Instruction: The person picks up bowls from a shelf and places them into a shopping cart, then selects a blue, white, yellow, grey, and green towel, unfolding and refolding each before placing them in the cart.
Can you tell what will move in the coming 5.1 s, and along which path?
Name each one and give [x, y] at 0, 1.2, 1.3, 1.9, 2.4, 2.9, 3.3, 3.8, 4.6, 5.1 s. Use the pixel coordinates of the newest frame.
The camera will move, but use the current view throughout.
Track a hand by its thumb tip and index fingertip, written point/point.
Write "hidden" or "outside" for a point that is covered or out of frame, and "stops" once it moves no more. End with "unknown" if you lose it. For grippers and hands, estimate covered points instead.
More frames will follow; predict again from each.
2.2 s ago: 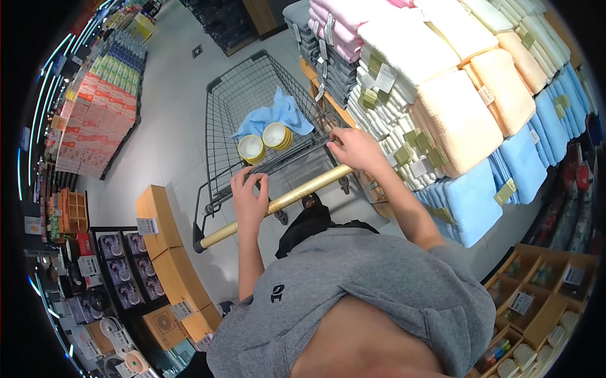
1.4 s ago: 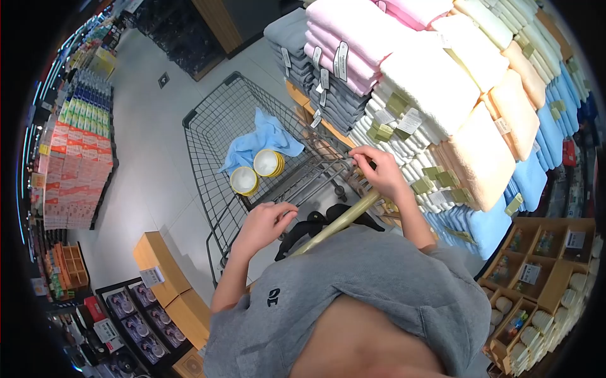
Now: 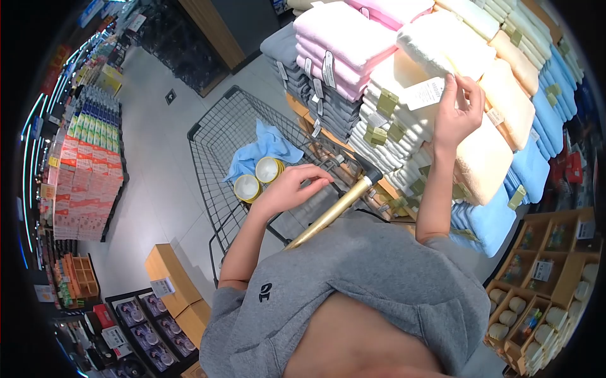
wire shopping cart with gold handle: [265, 165] [210, 188] stops
white towel: [443, 49] [233, 151] [234, 153] [241, 163] [248, 166] [244, 159] [243, 127] [244, 157] [240, 158] [235, 158]
left hand: [326, 182]/[330, 181] [219, 173]/[214, 157] [220, 169]/[220, 160] [228, 169]/[233, 165] [246, 173]/[236, 173] [225, 163]/[225, 169] [233, 163]/[214, 156] [245, 161]/[243, 157] [222, 163]/[215, 160] [186, 174]/[191, 166]
right hand: [452, 79]/[455, 78] [247, 139]/[238, 137] [251, 139]/[242, 136] [255, 149]/[250, 147] [242, 163]/[252, 171] [246, 148]/[244, 156] [247, 124]/[242, 131] [241, 156]/[245, 152] [251, 134]/[246, 135] [258, 108]/[252, 115]

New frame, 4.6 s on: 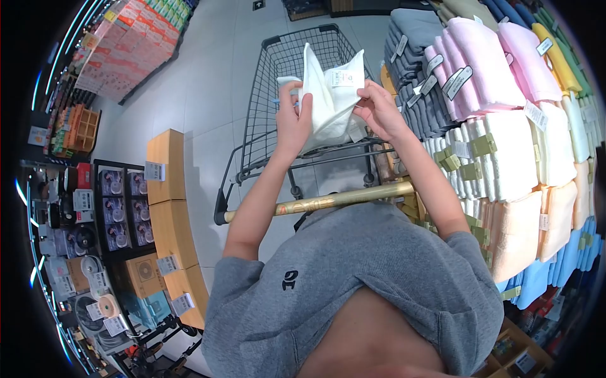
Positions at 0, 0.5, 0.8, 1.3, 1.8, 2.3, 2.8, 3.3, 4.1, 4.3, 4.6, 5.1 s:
wire shopping cart with gold handle: [311, 115] [311, 115] [311, 115] [311, 115] [311, 115] [311, 115] [311, 115] [311, 115] [327, 114] [332, 114] [332, 116] [328, 117]
white towel: [329, 102] [325, 99] [324, 146] [352, 122] [353, 130] [350, 139] [347, 140] [320, 75] [325, 106] stops
left hand: [311, 96]/[303, 88] [262, 84]/[269, 78] [268, 132]/[299, 130] [333, 125]/[336, 110] [335, 126]/[335, 129] [337, 142]/[338, 135] [328, 136]/[323, 137] [281, 81]/[273, 81] [344, 139]/[342, 137] [346, 144]/[345, 141] stops
right hand: [359, 89]/[353, 86] [382, 69]/[369, 71] [338, 130]/[355, 87] [369, 81]/[353, 78] [373, 86]/[355, 86] [364, 90]/[355, 93] [366, 95]/[362, 112] [331, 33]/[325, 43] [376, 154]/[378, 141] [398, 138]/[400, 125] [473, 107]/[474, 105] [502, 81]/[501, 98]

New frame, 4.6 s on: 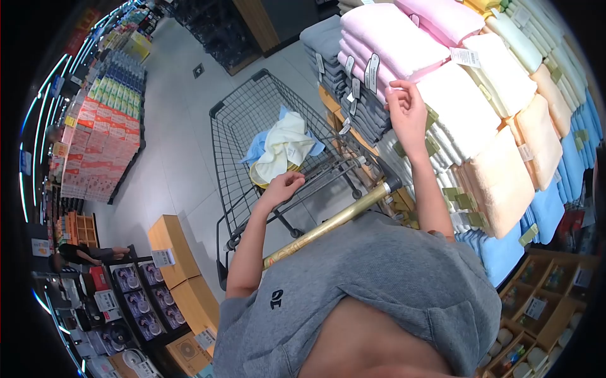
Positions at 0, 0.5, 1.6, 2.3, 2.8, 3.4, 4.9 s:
peach-yellow towel: [506, 181] [506, 181] [507, 158] [280, 149] [275, 153] [271, 150] [278, 144]
left hand: [303, 181]/[302, 177] [302, 181]/[300, 177] [302, 180]/[304, 178] [230, 166]/[268, 139] [277, 159]/[277, 152] [267, 161]/[244, 152] [282, 160]/[275, 156]
right hand: [387, 90]/[390, 87] [408, 47]/[417, 63] [501, 169]/[515, 160] [290, 182]/[270, 161] [282, 176]/[284, 168] [283, 136]/[278, 136] [285, 149]/[280, 150]

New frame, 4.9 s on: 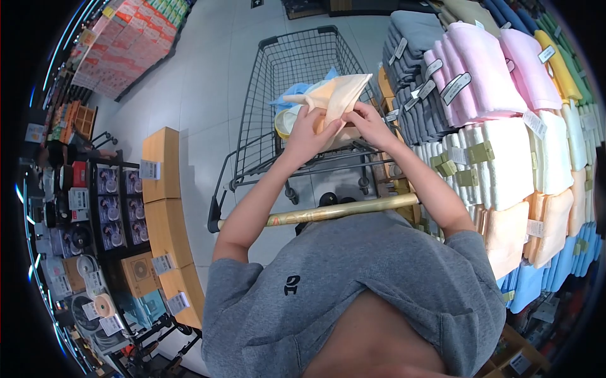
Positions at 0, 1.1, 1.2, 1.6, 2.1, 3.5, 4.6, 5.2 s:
peach-yellow towel: [333, 104] [318, 117] [323, 124] [323, 124] [323, 124] [323, 124] hidden hidden
peach-yellow towel: [508, 238] [508, 238] [508, 238] [508, 238] [508, 247] [316, 87] [308, 107] [299, 98]
left hand: [338, 124]/[329, 115] [298, 107]/[294, 100] [312, 109]/[314, 106] [429, 135]/[436, 135] [494, 239]/[511, 228] [267, 88]/[289, 75] [281, 104]/[275, 104] [318, 131]/[312, 121]
right hand: [344, 114]/[337, 111] [357, 103]/[357, 94] [361, 108]/[360, 102] [488, 203]/[487, 198] [497, 282]/[498, 284] [342, 75]/[344, 65] [350, 79]/[355, 72] [340, 87]/[343, 86]

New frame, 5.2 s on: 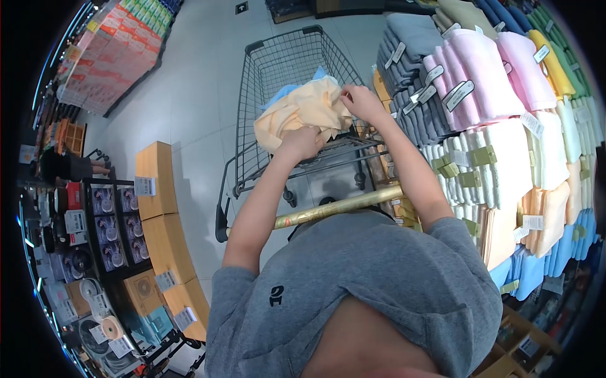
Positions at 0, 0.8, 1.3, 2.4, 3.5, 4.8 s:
wire shopping cart with gold handle: [298, 118] [302, 107] [301, 84] [306, 46] [303, 39] [303, 39]
grey towel: [414, 31] [414, 31] [414, 31] [421, 29] outside [305, 0]
left hand: [324, 143]/[316, 133] [326, 137]/[322, 129] [325, 97]/[323, 92] [322, 41]/[325, 42] outside/[297, 0] [280, 0]/[291, 4]
right hand: [342, 97]/[345, 96] [351, 83]/[352, 82] [346, 43]/[352, 41] [398, 17]/[404, 10] outside outside

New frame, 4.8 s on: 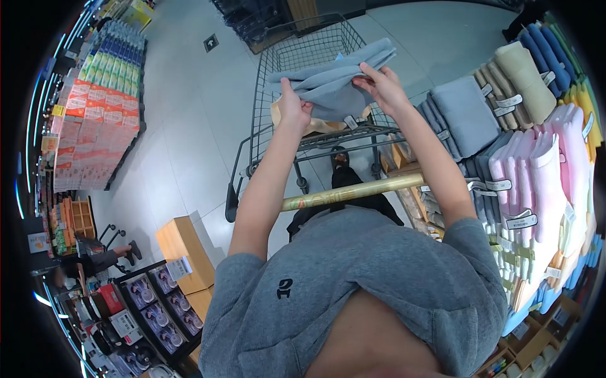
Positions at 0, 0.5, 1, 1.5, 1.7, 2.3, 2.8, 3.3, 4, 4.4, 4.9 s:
grey towel: [331, 85] [318, 104] [310, 124] [340, 107] [351, 101] [314, 105] [340, 118] [308, 61] [361, 54] stops
left hand: [283, 76]/[301, 79] [288, 68]/[296, 78] [328, 87]/[340, 104] [329, 96]/[325, 99] [291, 87]/[292, 86] [256, 83]/[267, 79] [369, 146]/[372, 145] [307, 96]/[302, 83] [415, 85]/[414, 77] [499, 53]/[492, 45] [519, 60]/[514, 54]
right hand: [364, 63]/[363, 64] [357, 82]/[360, 79] [340, 126]/[334, 115] [376, 75]/[376, 79] [409, 62]/[406, 66] [356, 120]/[366, 93] [360, 102]/[357, 95] [338, 61]/[342, 36] [426, 54]/[430, 48] [506, 71]/[504, 75] [521, 66]/[519, 70]

